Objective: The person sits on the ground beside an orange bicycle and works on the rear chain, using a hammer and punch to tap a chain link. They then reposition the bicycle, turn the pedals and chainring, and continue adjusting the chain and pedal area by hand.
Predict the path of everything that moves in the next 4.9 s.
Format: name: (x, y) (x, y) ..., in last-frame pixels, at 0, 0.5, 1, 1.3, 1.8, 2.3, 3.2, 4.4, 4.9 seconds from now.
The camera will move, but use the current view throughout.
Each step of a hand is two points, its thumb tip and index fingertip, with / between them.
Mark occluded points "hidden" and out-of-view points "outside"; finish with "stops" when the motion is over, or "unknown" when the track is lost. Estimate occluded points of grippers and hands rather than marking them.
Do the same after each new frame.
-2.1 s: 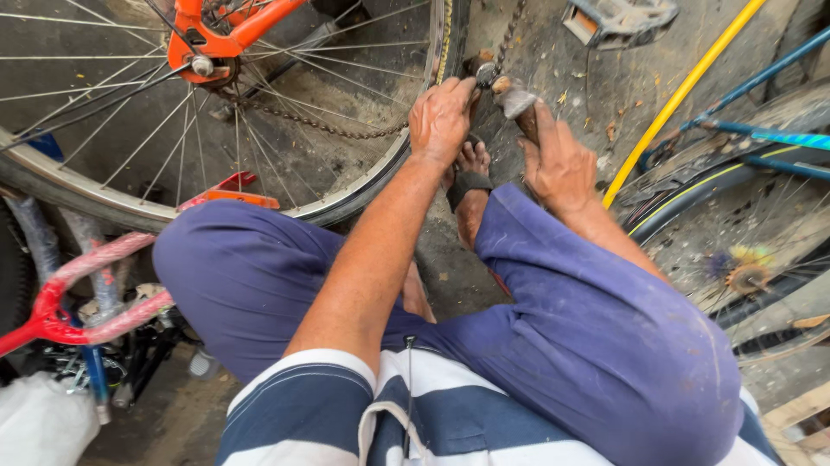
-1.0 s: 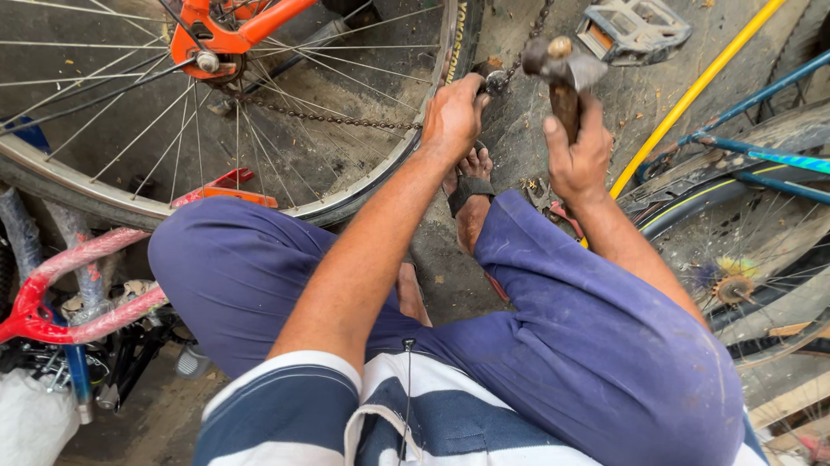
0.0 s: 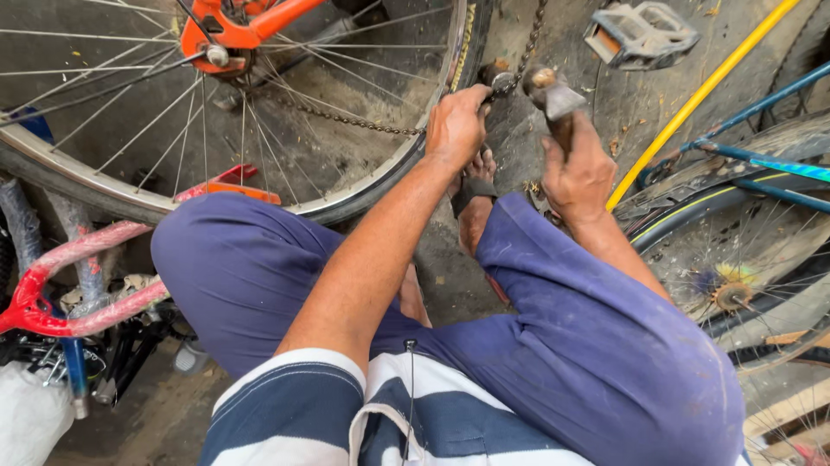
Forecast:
wooden-handled cross-peen hammer: (556, 106) (549, 125) (548, 137) (561, 124) (578, 127) (574, 129) (586, 108) stops
metal punch: (499, 85) (500, 84) (500, 84) (494, 81) (494, 91) (496, 111) (488, 106) (491, 107) (483, 94)
left hand: (484, 105)/(488, 90) (484, 100)/(489, 86) (484, 98)/(486, 89) (481, 95)/(484, 80) (497, 104)/(502, 70) (496, 123)/(492, 93) (484, 120)/(485, 107) (481, 122)/(487, 110) (479, 102)/(479, 96)
right hand: (548, 139)/(575, 108) (539, 146)/(563, 120) (552, 152)/(559, 131) (554, 146)/(577, 123) (548, 149)/(573, 146) (545, 153)/(571, 138) (487, 117)/(502, 108) (513, 84)/(520, 61) (511, 92)/(516, 96)

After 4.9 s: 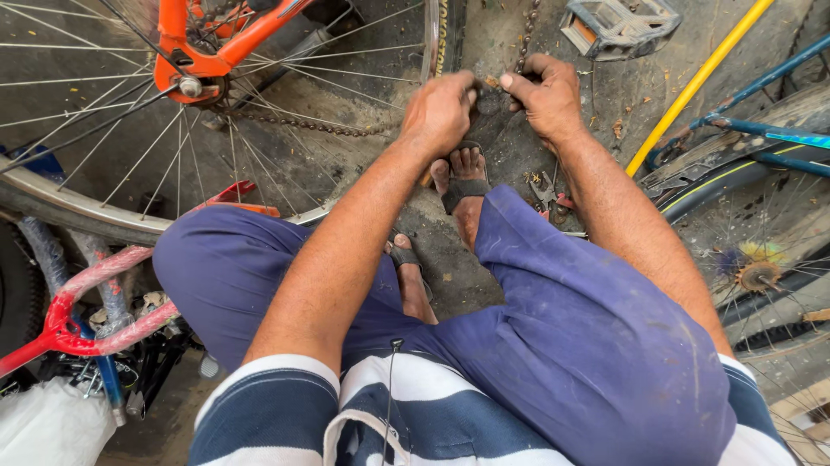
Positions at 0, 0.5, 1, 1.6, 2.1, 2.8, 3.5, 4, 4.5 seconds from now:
wooden-handled cross-peen hammer: (571, 100) (571, 100) (571, 100) (571, 100) (565, 104) (559, 108) (566, 120) (562, 132) (553, 124)
metal punch: (475, 85) (480, 94) (484, 102) (493, 83) (493, 82) (500, 81) (508, 80) (510, 73) (511, 68)
rusty bicycle chain: (379, 131) (384, 133) (386, 128) (392, 125) (391, 118) (397, 116) (402, 110) (401, 106) (406, 101)
left hand: (471, 94)/(471, 87) (484, 125)/(473, 86) (480, 108)/(481, 84) (487, 102)/(485, 85) (486, 91)/(474, 81) (492, 91)/(479, 90) (496, 84)/(489, 86) (496, 88)/(491, 87) (497, 76)/(490, 75)
right hand: (504, 80)/(510, 84) (494, 79)/(502, 83) (484, 122)/(493, 75) (499, 92)/(495, 54) (508, 76)/(517, 75) (544, 133)/(564, 112) (556, 143)/(577, 112) (555, 154)/(561, 134) (548, 144)/(554, 139)

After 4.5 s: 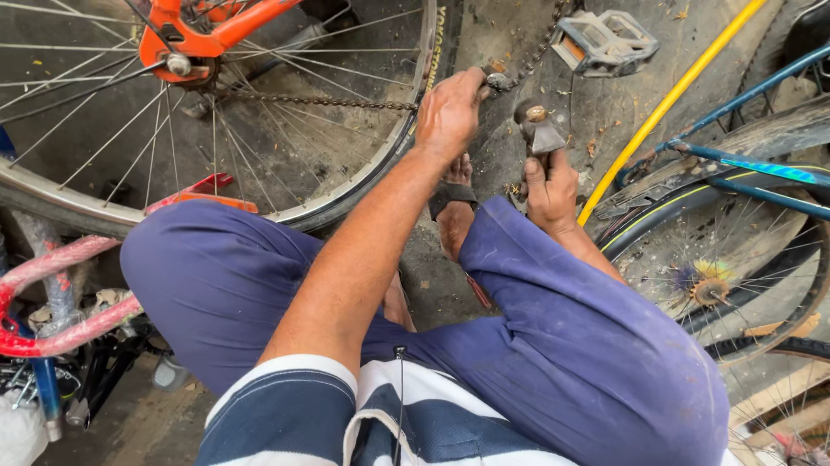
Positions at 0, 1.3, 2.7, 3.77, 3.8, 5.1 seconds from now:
wooden-handled cross-peen hammer: (541, 133) (543, 121) (553, 94) (532, 147) stops
rusty-headed hammer: (494, 69) (494, 69) (494, 69) hidden hidden (595, 129)
rusty bicycle chain: (393, 106) (389, 113) (392, 115) (394, 111) (394, 112) (365, 136)
left hand: (483, 89)/(476, 87) (474, 95)/(473, 94) (487, 105)/(477, 89) (482, 99)/(473, 81) (484, 101)/(475, 81) (405, 154)/(398, 119)
right hand: (529, 157)/(534, 153) (534, 144)/(539, 135) (542, 120)/(558, 103) (527, 166)/(541, 158) (527, 168)/(543, 158) (612, 93)/(627, 94)

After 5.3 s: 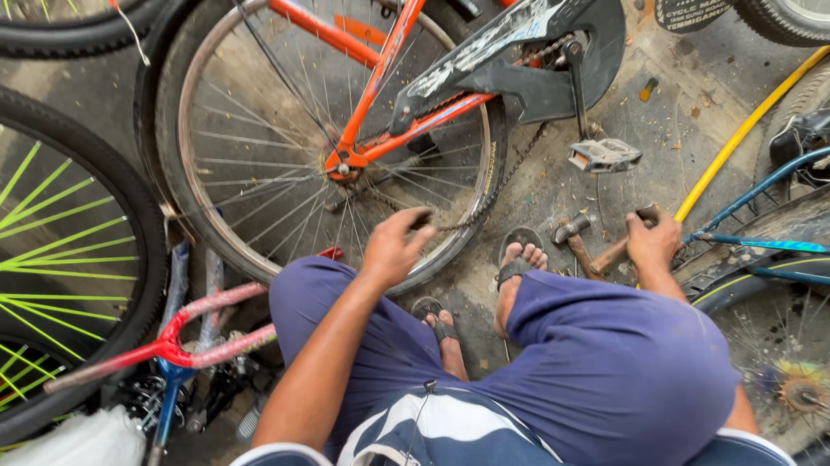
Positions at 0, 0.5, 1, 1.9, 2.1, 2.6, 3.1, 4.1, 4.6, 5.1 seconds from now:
orange bicycle: (421, 97) (421, 97) (421, 97) (421, 97) (421, 97) (421, 97) (421, 97) (540, 72) (621, 20) outside
left hand: (430, 231)/(425, 211) (369, 294)/(349, 267) (456, 389)/(439, 346) (262, 462)/(238, 448) (349, 369)/(333, 377) (538, 193)/(540, 214) (445, 190)/(468, 204) (392, 171)/(407, 160) (436, 174)/(446, 172) outside/(401, 9)
right hand: (630, 208)/(645, 203) (657, 166)/(666, 157) (666, 290)/(666, 275) outside outside outside outside outside outside outside

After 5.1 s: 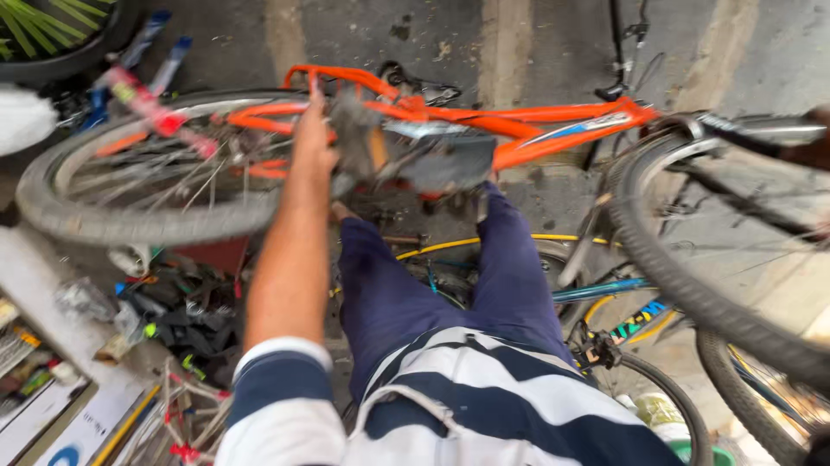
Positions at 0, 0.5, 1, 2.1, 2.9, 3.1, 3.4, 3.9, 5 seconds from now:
orange bicycle: (473, 149) (450, 133) (433, 144) (336, 187) (358, 135) (384, 153) (374, 137) (370, 131) (314, 178)
red bicycle fork: (149, 106) (149, 106) (149, 106) (149, 106) (170, 97) (183, 106) (115, 121) outside outside
left hand: (318, 82)/(344, 93) (309, 39)/(316, 49) (299, 233)/(283, 215) (171, 290)/(164, 283) (148, 75)/(148, 69) (180, 98)/(189, 100) (134, 117)/(145, 119) outside outside
right hand: (722, 158)/(761, 158) (750, 300)/(787, 261) (689, 267)/(730, 220) (192, 187)/(165, 148) (339, 303)/(358, 249) (368, 328)/(390, 274) (370, 302)/(375, 249) (364, 268)/(368, 224) (291, 219)/(293, 216)

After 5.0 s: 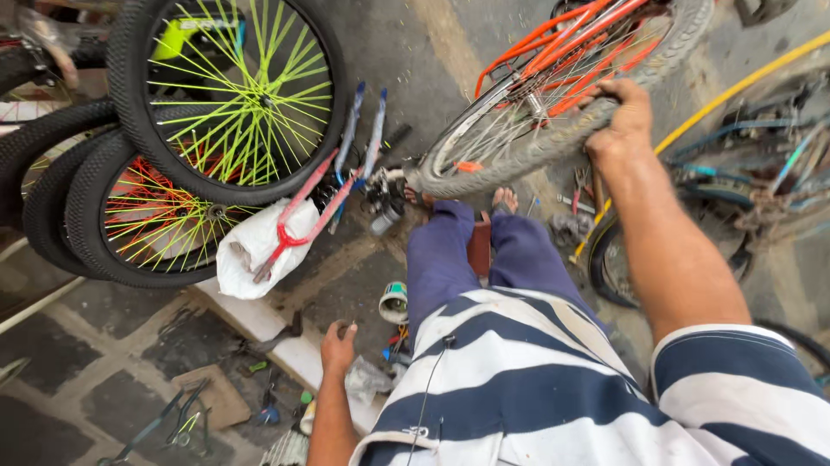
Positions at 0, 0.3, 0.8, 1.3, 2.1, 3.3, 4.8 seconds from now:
orange bicycle: (584, 65) (618, 116) (620, 131) (591, 165) (609, 133) (727, 29) (730, 21)
left hand: (358, 319)/(347, 315) (375, 318)/(359, 309) (368, 271)/(357, 258) (309, 254)/(301, 243) (307, 185)/(300, 162) (567, 106)/(587, 108) (582, 82)/(586, 96)
right hand: (611, 79)/(606, 80) (649, 160)/(643, 162) (635, 187)/(655, 185) (639, 200)/(663, 195) (620, 188)/(643, 191) (546, 193)/(561, 223) (535, 144)/(525, 157)

